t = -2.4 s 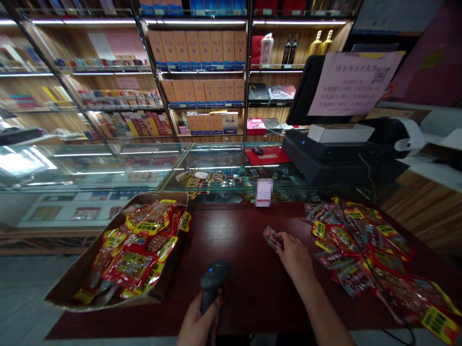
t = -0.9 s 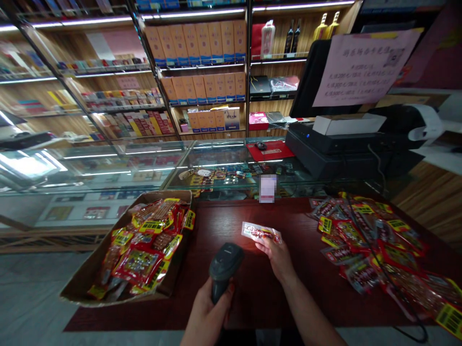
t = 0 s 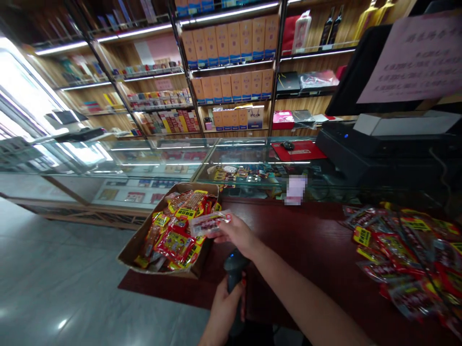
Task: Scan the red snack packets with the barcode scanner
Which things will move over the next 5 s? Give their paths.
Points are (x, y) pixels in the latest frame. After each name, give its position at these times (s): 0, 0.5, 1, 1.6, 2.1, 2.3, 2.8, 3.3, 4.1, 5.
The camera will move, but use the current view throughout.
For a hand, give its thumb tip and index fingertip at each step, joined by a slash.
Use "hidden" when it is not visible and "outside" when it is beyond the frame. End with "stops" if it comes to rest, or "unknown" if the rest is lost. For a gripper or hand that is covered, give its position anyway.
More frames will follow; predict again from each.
black handheld barcode scanner: (235, 266) (240, 264) (240, 264) (240, 263) (241, 264) (240, 263) (252, 265) (247, 264) (242, 266) (261, 271)
slim clear packet with dark red snack: (209, 224) (180, 236) (180, 236) (180, 236) (180, 236) (180, 236) (180, 236) (180, 236) hidden hidden
slim clear packet with dark red snack: hidden hidden (335, 218) (309, 221) (289, 241) (287, 239) (283, 233) (283, 234) (186, 233) (186, 233)
small red snack packet: hidden hidden hidden hidden (349, 249) (349, 249) (349, 249) (349, 249) (349, 249) (286, 231)
left hand: (246, 278)/(244, 277) (250, 278)/(247, 278) (252, 278)/(246, 277) (251, 278)/(246, 278) (251, 279)/(246, 279) (252, 279)/(247, 279) (265, 283)/(260, 285) (259, 281)/(253, 287) (253, 279)/(248, 279) (270, 294)/(264, 294)
right hand: (216, 223)/(215, 217) (322, 229)/(329, 218) (331, 224)/(336, 214) (309, 224)/(317, 205) (298, 233)/(292, 234) (296, 234)/(293, 232) (296, 236)/(297, 234) (293, 235)/(294, 231) (304, 235)/(303, 224) (286, 233)/(286, 227)

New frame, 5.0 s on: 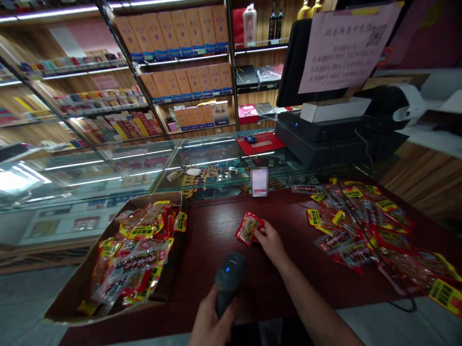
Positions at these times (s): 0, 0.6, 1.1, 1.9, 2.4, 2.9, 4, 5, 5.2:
black handheld barcode scanner: (230, 277) (228, 278) (217, 282) (208, 297) (209, 279) (213, 275) (219, 277) (213, 276) (210, 278)
slim clear packet with dark red snack: (143, 257) (143, 257) (143, 257) (94, 281) (82, 282) stops
small red snack packet: (249, 229) (248, 230) (238, 228) (127, 262) (113, 262) stops
yellow-ended spicy strip packet: (323, 220) (323, 220) (323, 220) (323, 220) (323, 220) (305, 222) (264, 223) (211, 229) (145, 243)
left hand: (239, 299)/(235, 299) (237, 299)/(234, 302) (227, 298)/(225, 298) (220, 298)/(219, 298) (219, 295)/(220, 293) (225, 289)/(223, 288) (234, 297)/(229, 302) (223, 288)/(224, 286) (222, 290)/(222, 288)
right hand: (252, 229)/(253, 222) (251, 229)/(252, 225) (239, 226)/(243, 221) (120, 292)/(110, 281) (203, 238)/(196, 220) (271, 232)/(277, 222) (263, 229)/(265, 227) (218, 227)/(222, 223) (159, 232)/(167, 222)

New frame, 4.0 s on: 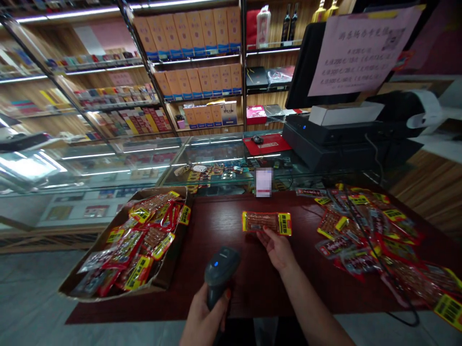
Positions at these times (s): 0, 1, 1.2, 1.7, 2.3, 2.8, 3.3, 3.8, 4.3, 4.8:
black handheld barcode scanner: (220, 270) (214, 269) (211, 271) (217, 267) (218, 269) (225, 272) (242, 273) (230, 271) (215, 274) (223, 266)
yellow-ended spicy strip packet: (266, 223) (214, 223) (152, 230) (155, 227) stops
slim clear packet with dark red snack: (335, 246) (335, 246) (335, 246) (330, 245) (271, 241) (261, 233) (264, 233) (261, 228) (152, 238) (152, 238)
left hand: (233, 289)/(228, 294) (223, 281)/(224, 280) (222, 283)/(222, 282) (226, 282)/(226, 280) (228, 283)/(227, 281) (236, 290)/(234, 289) (248, 305)/(245, 304) (237, 290)/(236, 287) (228, 284)/(226, 289) (232, 281)/(230, 279)
right hand: (265, 228)/(268, 226) (222, 222)/(226, 219) (167, 222)/(174, 213) (314, 245)/(321, 237) (284, 242)/(272, 223) (270, 241)/(267, 229) (270, 240)/(274, 218) (263, 235)/(269, 217) (182, 235)/(186, 213) (307, 194)/(313, 189)

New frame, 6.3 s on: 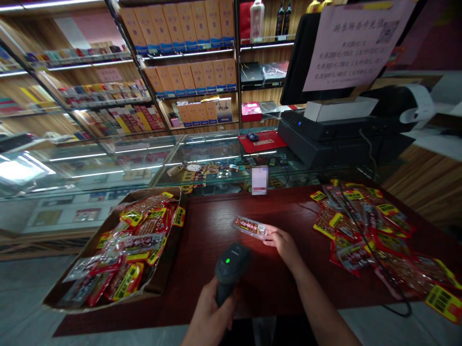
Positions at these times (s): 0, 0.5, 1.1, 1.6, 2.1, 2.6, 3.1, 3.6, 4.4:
black handheld barcode scanner: (231, 267) (221, 270) (213, 268) (217, 266) (217, 269) (230, 274) (229, 268) (213, 267) (217, 263)
slim clear packet with dark red snack: (254, 229) (251, 225) (141, 229) (141, 229) (141, 229) (141, 229) (141, 229) (141, 229) hidden
yellow-ended spicy strip packet: (327, 222) (327, 222) (327, 222) (277, 223) (269, 226) (262, 229) (261, 229) (191, 222) (143, 235)
clear packet with dark red snack: (351, 254) (351, 254) (351, 254) (351, 254) (351, 254) (351, 254) (351, 254) (351, 254) (339, 242)
small red snack packet: hidden hidden hidden hidden hidden (338, 249) (338, 249) (338, 249) (325, 239)
left hand: (241, 294)/(237, 293) (228, 284)/(228, 284) (224, 281)/(223, 281) (229, 281)/(226, 280) (227, 282)/(225, 281) (240, 295)/(236, 291) (237, 289)/(235, 290) (223, 279)/(224, 277) (227, 275)/(225, 275)
right hand: (267, 231)/(260, 227) (261, 230)/(260, 224) (230, 227)/(228, 216) (260, 243)/(269, 233) unknown

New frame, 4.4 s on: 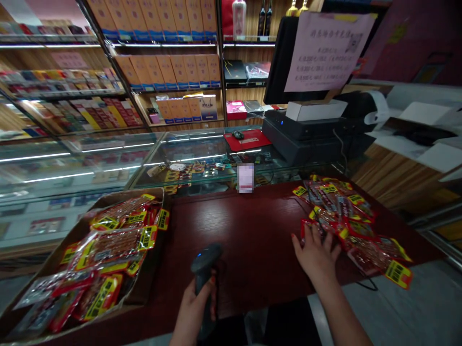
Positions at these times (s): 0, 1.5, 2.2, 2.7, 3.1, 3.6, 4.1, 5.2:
black handheld barcode scanner: (205, 264) (214, 273) (217, 268) (219, 264) (217, 264) (196, 294) (203, 270) (228, 277)
clear packet with dark red snack: (318, 232) (259, 225) (256, 227) (256, 227) (256, 226) (126, 250) (116, 269) (116, 269)
small red snack packet: (306, 230) (277, 236) (277, 236) (277, 236) (277, 236) (277, 236) (272, 230) (250, 228)
left hand: (215, 276)/(213, 276) (226, 295)/(221, 300) (225, 287)/(225, 289) (226, 285)/(226, 285) (226, 282)/(225, 281) (209, 286)/(208, 293) (214, 282)/(213, 283) (233, 305)/(231, 302)
right hand: (294, 237)/(304, 225) (257, 225)/(255, 226) (253, 228)/(251, 229) (253, 229)/(251, 229) (254, 227)/(255, 228) (123, 257)/(119, 245) (265, 227)/(273, 210) (255, 219)/(254, 215)

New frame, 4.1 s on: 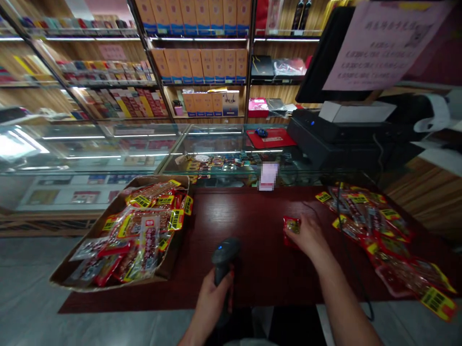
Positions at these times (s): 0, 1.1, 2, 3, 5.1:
black handheld barcode scanner: (224, 258) (249, 268) (219, 263) (230, 258) (230, 260)
small red snack packet: (292, 231) (272, 225) (159, 200) stops
yellow-ended spicy strip packet: (331, 202) (331, 202) (331, 202) (306, 213) (316, 205)
slim clear packet with dark red snack: hidden hidden hidden (308, 208) (287, 217)
left hand: (236, 270)/(232, 272) (254, 294)/(251, 292) (233, 274)/(230, 278) (240, 274)/(235, 273) (242, 277)/(236, 274)
right hand: (284, 227)/(294, 211) (278, 217)/(276, 213) (181, 198)/(182, 183) (300, 210)/(299, 202) (309, 222)/(304, 210)

